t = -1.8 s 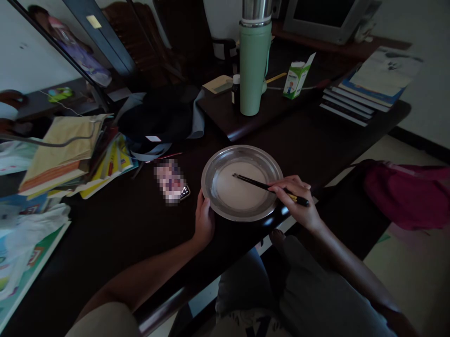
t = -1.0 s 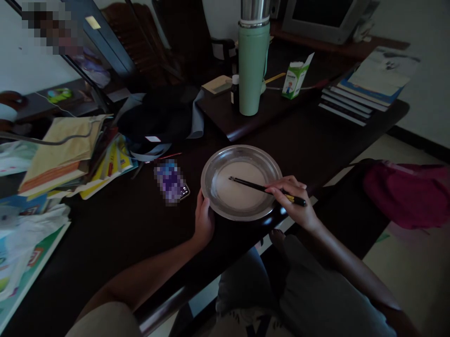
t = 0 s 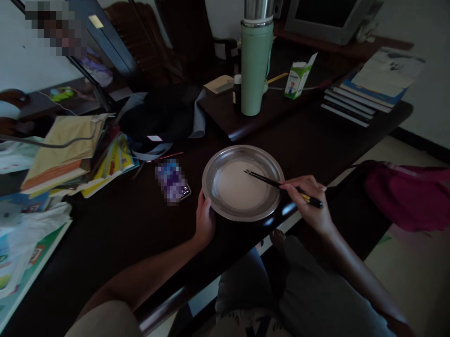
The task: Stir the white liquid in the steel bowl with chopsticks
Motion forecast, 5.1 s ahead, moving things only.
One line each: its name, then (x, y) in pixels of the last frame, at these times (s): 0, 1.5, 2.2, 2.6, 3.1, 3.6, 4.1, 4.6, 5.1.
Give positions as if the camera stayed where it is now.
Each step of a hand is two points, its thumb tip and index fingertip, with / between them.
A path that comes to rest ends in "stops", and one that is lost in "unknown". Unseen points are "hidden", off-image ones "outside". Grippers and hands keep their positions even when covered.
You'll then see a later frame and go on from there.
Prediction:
pair of black chopsticks with gold bands: (283, 187) (271, 196) (281, 202) (286, 186) (271, 200) (302, 198) (269, 190) (297, 202) (277, 187)
right hand: (285, 185)/(279, 191) (274, 193)/(269, 199) (284, 197)/(279, 204) (288, 183)/(282, 189) (276, 194)/(270, 202) (309, 187)/(300, 199) (273, 187)/(266, 194) (299, 193)/(293, 203) (280, 185)/(274, 191)

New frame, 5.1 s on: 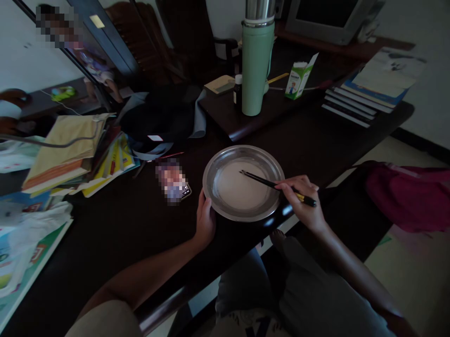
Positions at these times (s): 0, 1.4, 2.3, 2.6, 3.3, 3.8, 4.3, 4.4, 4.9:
pair of black chopsticks with gold bands: (278, 187) (272, 199) (270, 196) (284, 187) (273, 190) (290, 204) (292, 188) (300, 193) (270, 191)
right hand: (281, 185)/(275, 191) (277, 193)/(270, 200) (274, 193)/(268, 200) (287, 184)/(280, 190) (277, 189)/(271, 194) (292, 197)/(287, 205) (294, 184)/(288, 190) (302, 187)/(296, 195) (274, 188)/(269, 194)

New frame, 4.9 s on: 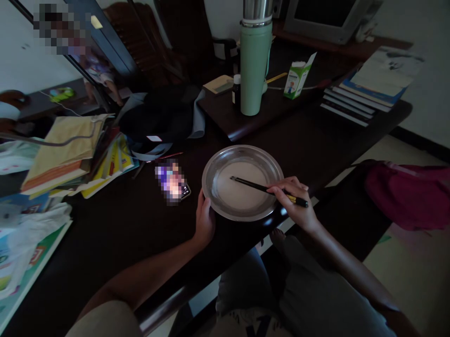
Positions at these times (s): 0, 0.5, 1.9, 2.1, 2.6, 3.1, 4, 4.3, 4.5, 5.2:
pair of black chopsticks with gold bands: (269, 191) (286, 204) (291, 189) (301, 199) (276, 188) (289, 205) (286, 204) (275, 188) (295, 190) (287, 189)
right hand: (273, 188)/(268, 194) (292, 194)/(285, 206) (294, 185)/(287, 192) (306, 190)/(298, 200) (280, 188)/(273, 191) (292, 195)/(285, 204) (289, 196)/(282, 204) (279, 186)/(273, 190) (299, 184)/(291, 191) (290, 186)/(282, 192)

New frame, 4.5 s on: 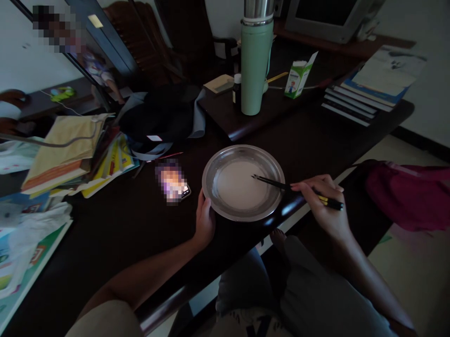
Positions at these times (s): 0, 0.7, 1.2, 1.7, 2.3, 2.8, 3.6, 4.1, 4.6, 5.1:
pair of black chopsticks with gold bands: (296, 190) (287, 189) (282, 202) (299, 194) (276, 188) (282, 201) (289, 203) (290, 187) (274, 201) (303, 195)
right hand: (299, 184)/(292, 191) (290, 186)/(283, 192) (286, 196)/(279, 204) (302, 186)/(294, 196) (280, 187)/(273, 191) (287, 194)/(280, 202) (292, 195)/(285, 204) (293, 184)/(285, 190) (277, 195)/(272, 204) (306, 186)/(297, 196)

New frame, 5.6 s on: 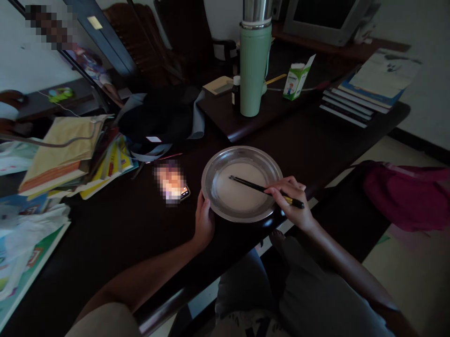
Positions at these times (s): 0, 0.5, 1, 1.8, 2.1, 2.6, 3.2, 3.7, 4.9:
pair of black chopsticks with gold bands: (266, 191) (296, 205) (287, 190) (284, 190) (293, 208) (277, 188) (269, 197) (301, 206) (268, 194)
right hand: (271, 189)/(265, 195) (298, 196)/(292, 205) (291, 187)/(283, 192) (288, 187)/(281, 193) (295, 199)/(289, 208) (280, 185)/(274, 192) (273, 195)/(267, 201) (302, 196)/(295, 206) (271, 192)/(265, 198)

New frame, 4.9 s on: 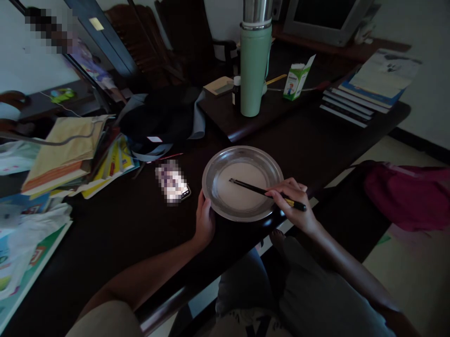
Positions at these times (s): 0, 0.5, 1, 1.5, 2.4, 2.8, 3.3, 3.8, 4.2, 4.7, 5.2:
pair of black chopsticks with gold bands: (268, 194) (301, 202) (270, 189) (297, 206) (301, 204) (270, 191) (298, 205) (276, 188) (299, 205) (277, 188) (284, 208)
right hand: (271, 191)/(266, 197) (301, 194)/(295, 204) (273, 189)/(267, 194) (298, 198)/(292, 207) (303, 196)/(297, 206) (275, 190)/(269, 196) (300, 196)/(295, 208) (280, 187)/(273, 193) (302, 195)/(296, 208) (281, 187)/(274, 192) (287, 200)/(282, 210)

